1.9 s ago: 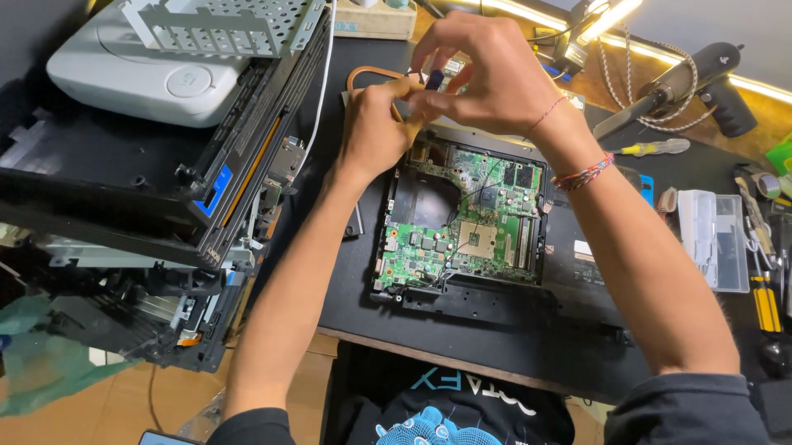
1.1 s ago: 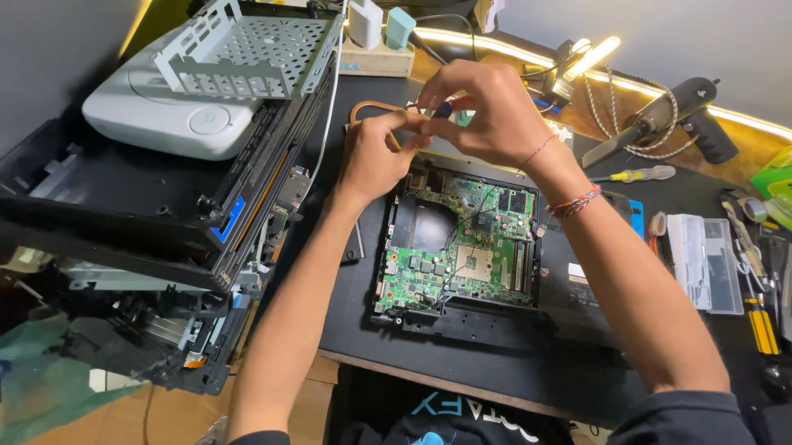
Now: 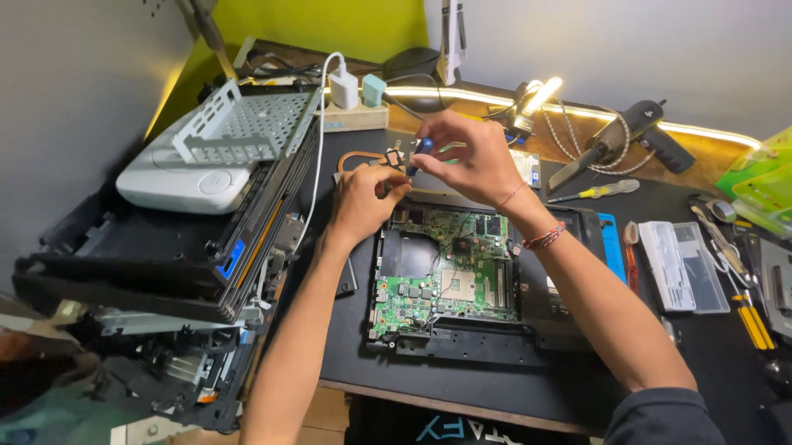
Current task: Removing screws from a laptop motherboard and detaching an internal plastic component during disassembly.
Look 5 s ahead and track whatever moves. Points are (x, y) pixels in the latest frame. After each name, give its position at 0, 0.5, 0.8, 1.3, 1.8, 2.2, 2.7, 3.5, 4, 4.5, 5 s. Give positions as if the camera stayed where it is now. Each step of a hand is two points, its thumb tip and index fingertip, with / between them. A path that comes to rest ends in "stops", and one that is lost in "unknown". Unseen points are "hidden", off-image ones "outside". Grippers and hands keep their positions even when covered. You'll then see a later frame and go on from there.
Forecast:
blue-handled screwdriver: (418, 156) (698, 209) outside (784, 274) (573, 211) (422, 168) (430, 181) (435, 193) (506, 174) (552, 198) (568, 207)
long black plastic cover strip: (445, 200) (445, 200) (445, 200) (445, 200) (445, 200) (445, 200) (445, 200) (445, 200) (442, 189) (452, 187) (472, 184)
left hand: (405, 189)/(406, 181) (598, 255)/(605, 257) (682, 284)/(687, 292) (711, 280)/(729, 269) (548, 227)/(553, 214) (368, 164)/(375, 154) (390, 216)/(382, 190) (389, 203)/(380, 187) (392, 193)/(388, 171) (385, 183)/(387, 151) (402, 205)/(407, 164)
right hand: (414, 160)/(421, 135) (712, 195)/(717, 187) outside outside (579, 199)/(577, 183) (413, 168)/(426, 141) (421, 182)/(434, 158) (428, 190)/(440, 168) (500, 151)/(494, 144) (525, 196)/(528, 179) (547, 200)/(540, 193)

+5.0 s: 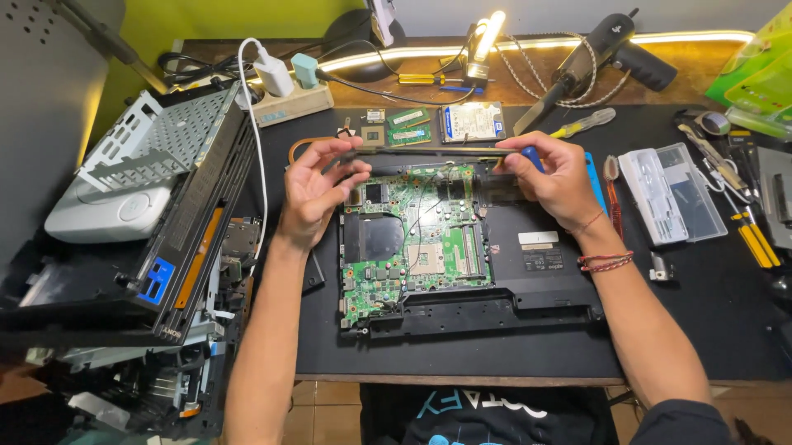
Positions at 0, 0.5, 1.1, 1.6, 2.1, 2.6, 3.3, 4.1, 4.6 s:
blue-handled screwdriver: (531, 158) (539, 154) (537, 158) (546, 177) (508, 188) (504, 187) (504, 185) stops
long black plastic cover strip: (431, 152) (438, 176) (439, 181) (432, 171) (428, 189) (426, 188) (423, 187) (421, 182) (422, 178)
left hand: (352, 191)/(349, 147) (355, 160)/(355, 148) (353, 158)/(356, 150) (348, 155)/(335, 129) (434, 193)/(432, 179) (425, 194)/(422, 185) (420, 195)/(418, 191) (416, 190)/(412, 177) (412, 187)/(412, 185)
right hand: (507, 155)/(500, 149) (516, 150)/(514, 169) (514, 155)/(519, 175) (508, 165)/(513, 166) (478, 180)/(481, 183) (473, 181)/(476, 185) (475, 180)/(476, 185) stops

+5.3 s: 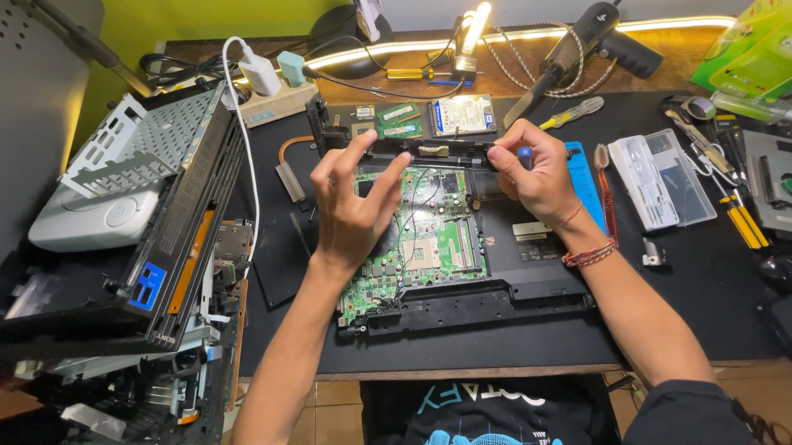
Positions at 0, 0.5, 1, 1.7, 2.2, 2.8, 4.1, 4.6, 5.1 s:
blue-handled screwdriver: (525, 156) (509, 166) (493, 177) (512, 161) (560, 152) outside outside outside (786, 304)
long black plastic cover strip: (411, 151) (404, 164) (401, 182) (419, 168) (451, 160) (744, 188) outside outside (635, 272)
left hand: (395, 173)/(407, 159) (399, 173)/(411, 169) (401, 175)/(399, 180) (414, 198)/(410, 200) (458, 181)/(462, 186) (782, 203)/(768, 215) outside outside (621, 280)/(633, 245)
right hand: (492, 149)/(493, 156) (478, 160)/(480, 166) (463, 172)/(465, 176) (480, 153)/(483, 161) (510, 143)/(511, 151) (764, 186)/(755, 198) outside outside (700, 291)/(693, 279)

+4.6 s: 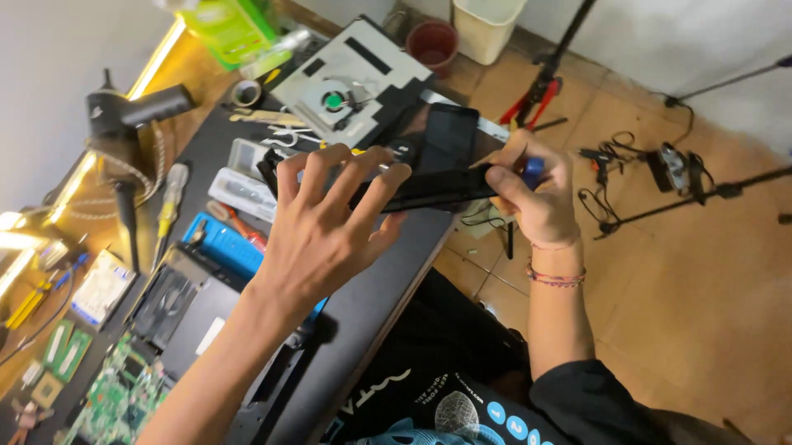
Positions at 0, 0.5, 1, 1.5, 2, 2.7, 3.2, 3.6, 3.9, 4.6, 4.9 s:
blue-handled screwdriver: (532, 171) (362, 248) (160, 256) (123, 282) (106, 289) (117, 294) (130, 290) stops
long black plastic cover strip: (415, 190) (244, 337) (34, 361) (70, 342) (52, 359) (52, 372) stops
left hand: (397, 199)/(398, 174) (234, 358)/(197, 343) (60, 384)/(8, 368) (88, 363)/(60, 345) (78, 380)/(42, 363) (123, 348)/(109, 344) (92, 368)/(94, 370) (81, 369)/(80, 369) (122, 344)/(121, 339) (74, 417)/(48, 409) (95, 418)/(81, 406)
right hand: (490, 168)/(506, 181) (315, 279)/(309, 269) (112, 308)/(99, 298) (110, 302)/(77, 305) (94, 306)/(63, 313) (101, 308)/(81, 313) (80, 312)/(56, 326) (73, 307)/(45, 318) (88, 321)/(67, 332) (164, 393)/(155, 353) (143, 387)/(149, 352)

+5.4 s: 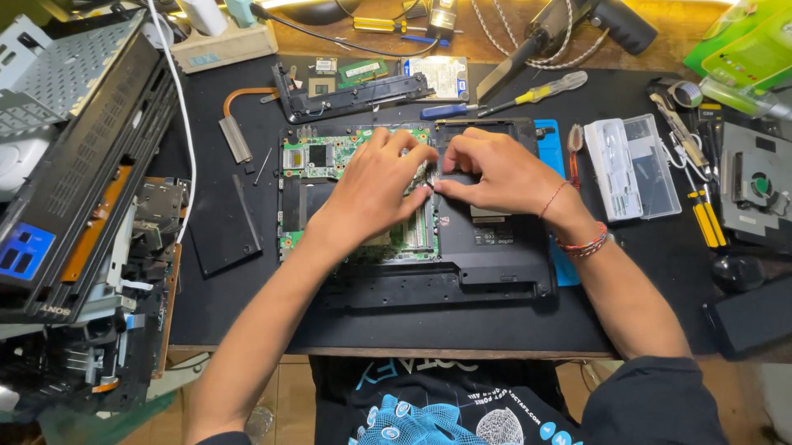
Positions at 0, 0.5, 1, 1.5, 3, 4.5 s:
blue-handled screwdriver: (450, 111) (450, 111) (450, 111) (450, 111) (450, 111) (440, 227)
left hand: (422, 189)/(426, 161) (435, 211)/(442, 179) (519, 172)/(521, 175) (547, 169)/(573, 184) (384, 151)/(385, 147) (367, 163)/(365, 164)
right hand: (440, 188)/(450, 173) (484, 277)/(461, 177) (628, 154)/(614, 140) (717, 185)/(705, 173) (525, 117)/(525, 113) (439, 231)/(443, 202)

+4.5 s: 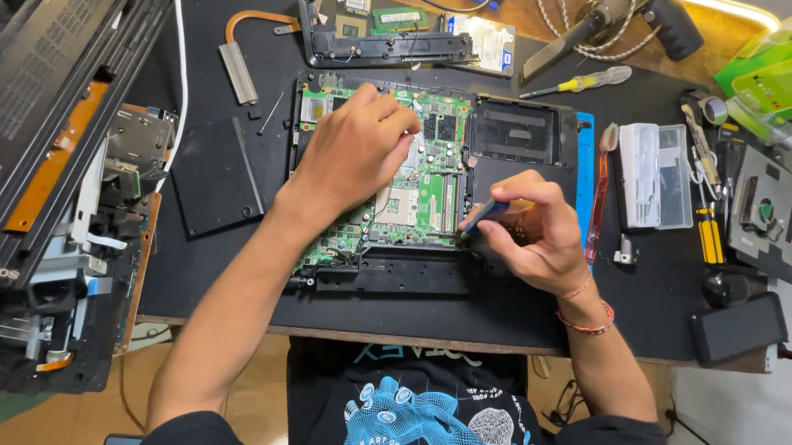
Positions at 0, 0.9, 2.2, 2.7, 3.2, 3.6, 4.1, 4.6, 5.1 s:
blue-handled screwdriver: (484, 218) (492, 229) (502, 236) (494, 242) (515, 243) (511, 236) hidden hidden hidden
left hand: (405, 132)/(404, 134) (405, 132)/(402, 136) (496, 254)/(509, 228) (488, 245)/(477, 246) (500, 252)/(497, 237) (499, 244)/(509, 235) (496, 249)/(508, 226) (496, 249)/(510, 235) (494, 239)/(484, 257)
right hand: (485, 222)/(497, 191) (490, 236)/(512, 216) (499, 240)/(507, 230) (499, 247)/(503, 241) (510, 250)/(537, 246) (511, 232)/(534, 242) (513, 253)/(527, 273) (503, 251)/(518, 245) (496, 235)/(510, 233)

